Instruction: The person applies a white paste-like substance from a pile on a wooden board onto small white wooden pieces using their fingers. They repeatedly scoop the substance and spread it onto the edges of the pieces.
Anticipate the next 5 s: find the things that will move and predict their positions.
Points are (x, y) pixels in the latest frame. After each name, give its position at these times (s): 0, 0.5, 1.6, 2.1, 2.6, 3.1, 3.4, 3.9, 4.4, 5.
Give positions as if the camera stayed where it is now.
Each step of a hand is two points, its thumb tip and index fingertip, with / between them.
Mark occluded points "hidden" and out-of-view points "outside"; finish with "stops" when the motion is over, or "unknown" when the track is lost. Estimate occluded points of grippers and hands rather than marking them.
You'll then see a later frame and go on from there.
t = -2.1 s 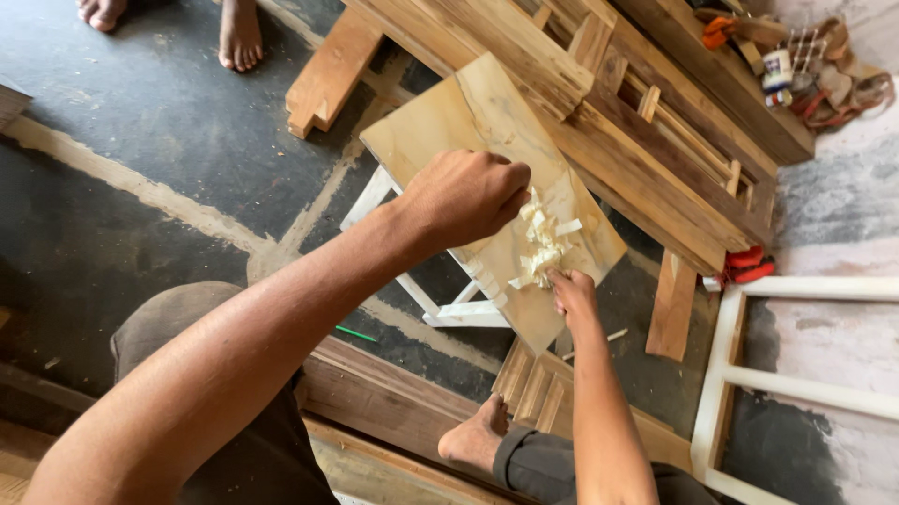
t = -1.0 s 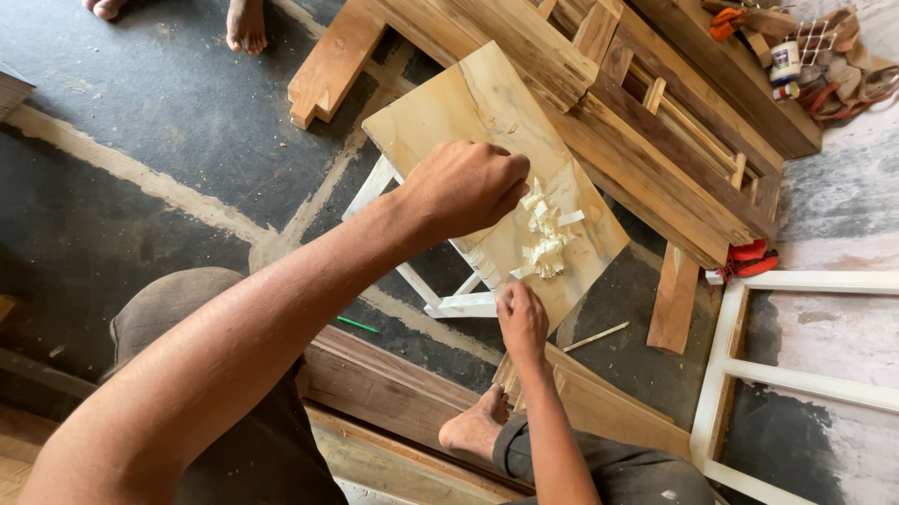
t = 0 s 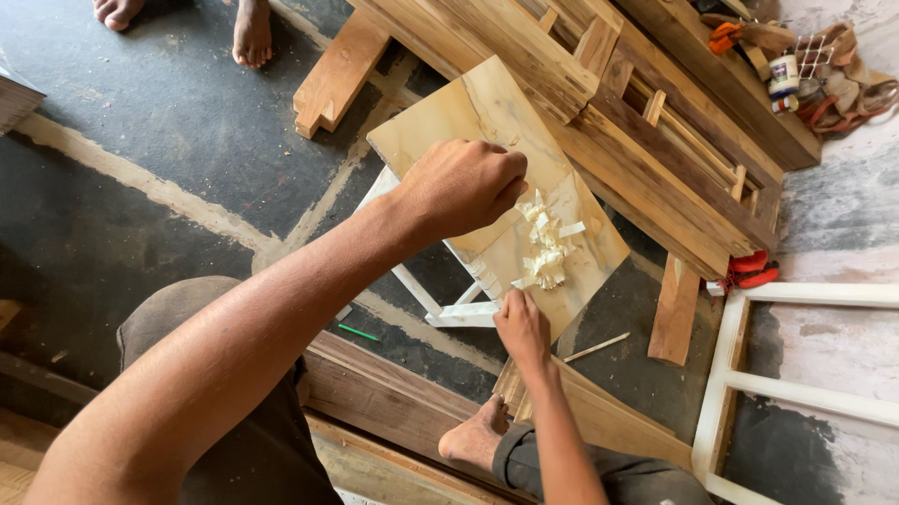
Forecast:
right hand: (508, 303)/(512, 305) (472, 324)/(484, 322) (469, 323)/(470, 332) (534, 282)/(539, 298) (553, 268)/(571, 284) (501, 313)/(512, 296) (507, 309)/(516, 311) (543, 284)/(547, 275) (553, 288)/(560, 266) (519, 294)/(521, 304)

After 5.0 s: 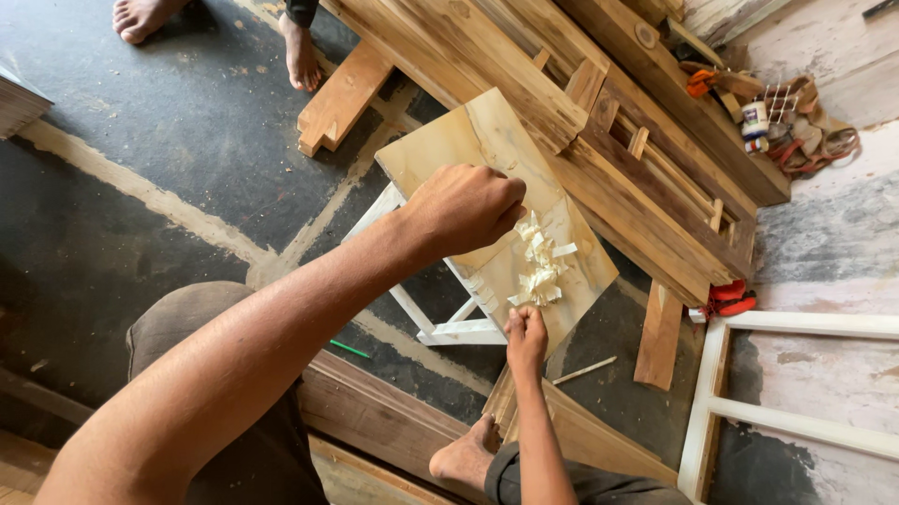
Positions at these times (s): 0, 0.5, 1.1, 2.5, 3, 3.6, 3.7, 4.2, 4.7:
small strip of masking tape: hidden hidden (495, 303) (486, 321) (508, 318) (548, 304) hidden hidden hidden
right hand: (512, 312)/(514, 322) (485, 312)/(496, 297) (489, 310)/(503, 298) (480, 336)/(486, 339) (507, 326)/(506, 335) (527, 308)/(552, 305) (499, 327)/(518, 315) (491, 318)/(502, 317) (520, 317)/(533, 292)

